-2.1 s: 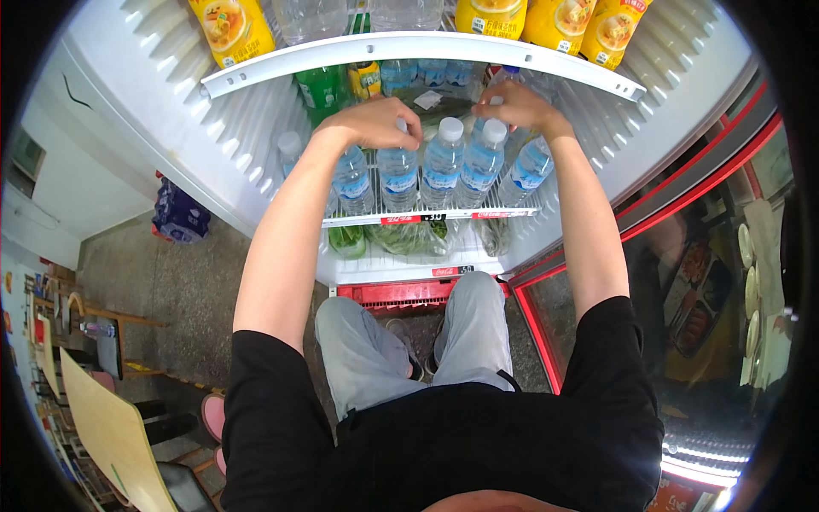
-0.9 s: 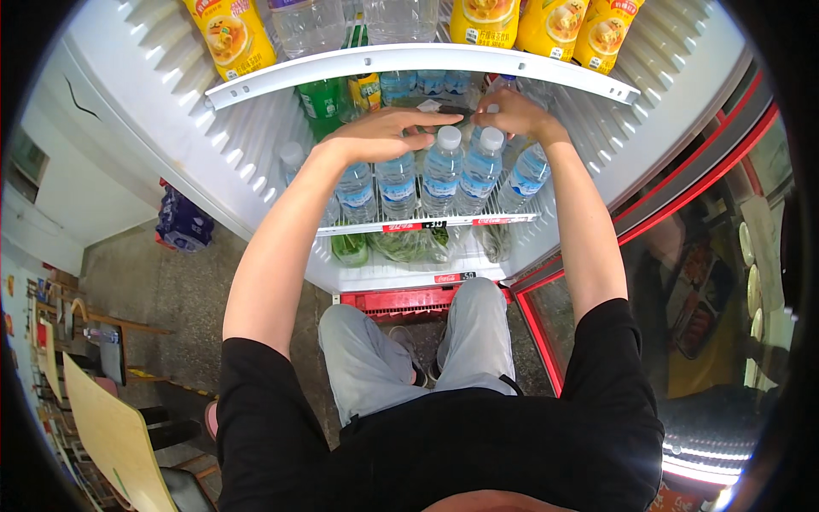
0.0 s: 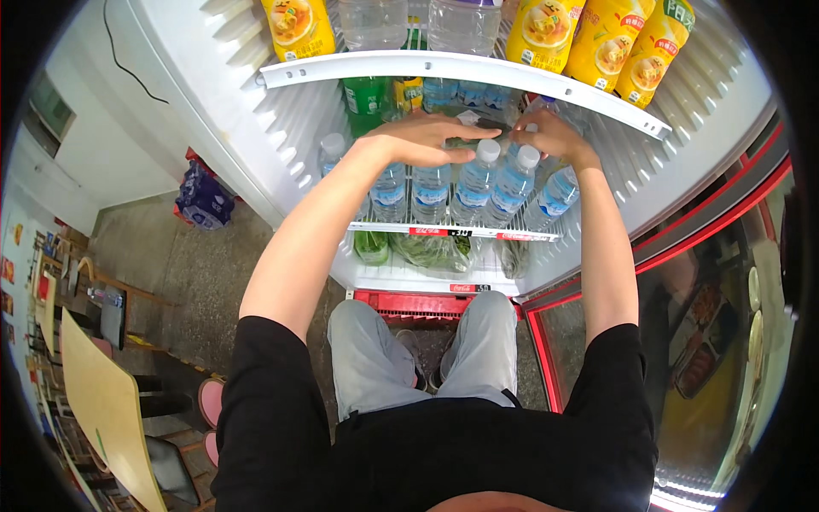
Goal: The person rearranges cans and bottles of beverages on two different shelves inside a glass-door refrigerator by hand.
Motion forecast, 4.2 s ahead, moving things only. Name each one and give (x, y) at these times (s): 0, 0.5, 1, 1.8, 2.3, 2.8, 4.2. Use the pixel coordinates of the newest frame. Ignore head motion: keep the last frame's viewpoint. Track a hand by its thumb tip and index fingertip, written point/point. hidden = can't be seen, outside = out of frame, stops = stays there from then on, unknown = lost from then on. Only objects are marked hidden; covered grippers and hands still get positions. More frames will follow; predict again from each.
left hand: (471, 159)/(496, 133) (472, 159)/(496, 134) (473, 157)/(500, 142) (480, 167)/(487, 145) (478, 175)/(478, 151) (474, 167)/(476, 149) (471, 163)/(469, 147)

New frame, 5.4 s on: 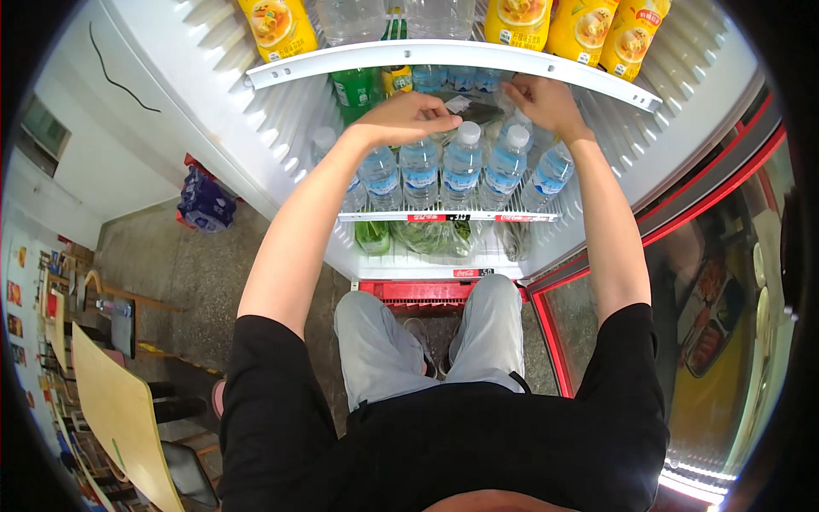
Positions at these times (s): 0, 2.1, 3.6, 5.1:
clear water bottle with blue label and white cap: (507, 131) (507, 131) (519, 142) (519, 146)
left hand: (459, 125)/(445, 126) (453, 129)/(442, 126) (438, 100)/(417, 104) (508, 155)/(503, 133)
right hand: (505, 89)/(519, 95) (481, 183)/(464, 193) (510, 122)/(515, 102) (511, 131)/(520, 116)

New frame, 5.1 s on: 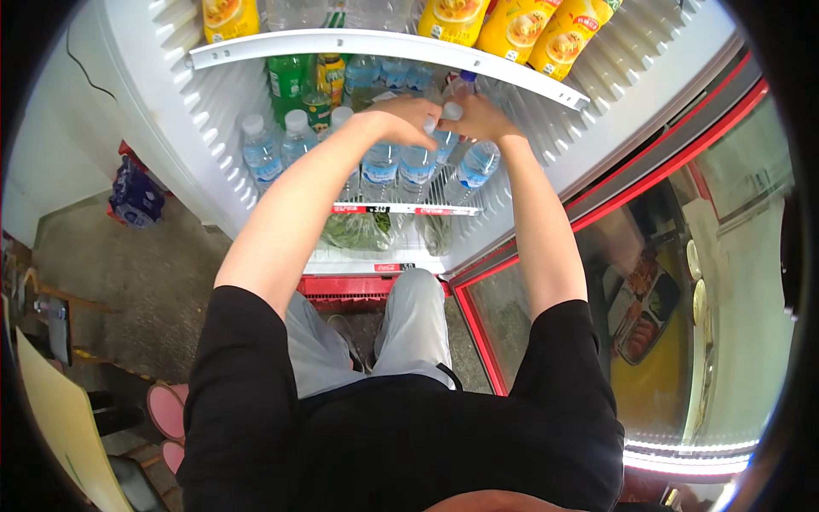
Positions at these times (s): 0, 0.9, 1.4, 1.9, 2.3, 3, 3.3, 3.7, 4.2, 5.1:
left hand: (431, 150)/(429, 129) (441, 155)/(422, 136) (437, 147)/(410, 134) (432, 151)/(412, 137) (431, 151)/(413, 133) (442, 149)/(422, 120) (442, 147)/(424, 121) (440, 148)/(425, 121) (440, 149)/(421, 120) (431, 145)/(416, 117)
right hand: (437, 127)/(448, 115) (440, 128)/(454, 121) (436, 127)/(454, 107) (435, 123)/(455, 121) (434, 118)/(454, 121) (462, 88)/(478, 104) (471, 93)/(483, 109) (476, 115)/(484, 114) (468, 164)/(482, 129) (470, 169)/(488, 152)

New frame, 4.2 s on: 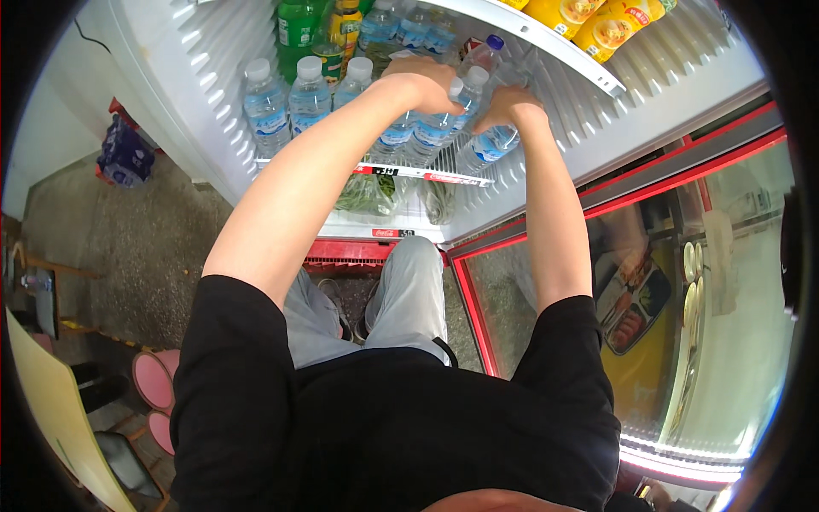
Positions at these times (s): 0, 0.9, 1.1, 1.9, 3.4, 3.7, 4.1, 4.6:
clear water bottle with blue label and white cap: (465, 102) (465, 102) (465, 102) (465, 102) (471, 121) stops
right hand: (483, 133)/(500, 100) (485, 138)/(504, 124) (491, 139)/(510, 125) (503, 90)/(514, 88) (463, 89)/(469, 87) (468, 89)/(476, 91) (481, 83)/(477, 78) (462, 100)/(472, 96)

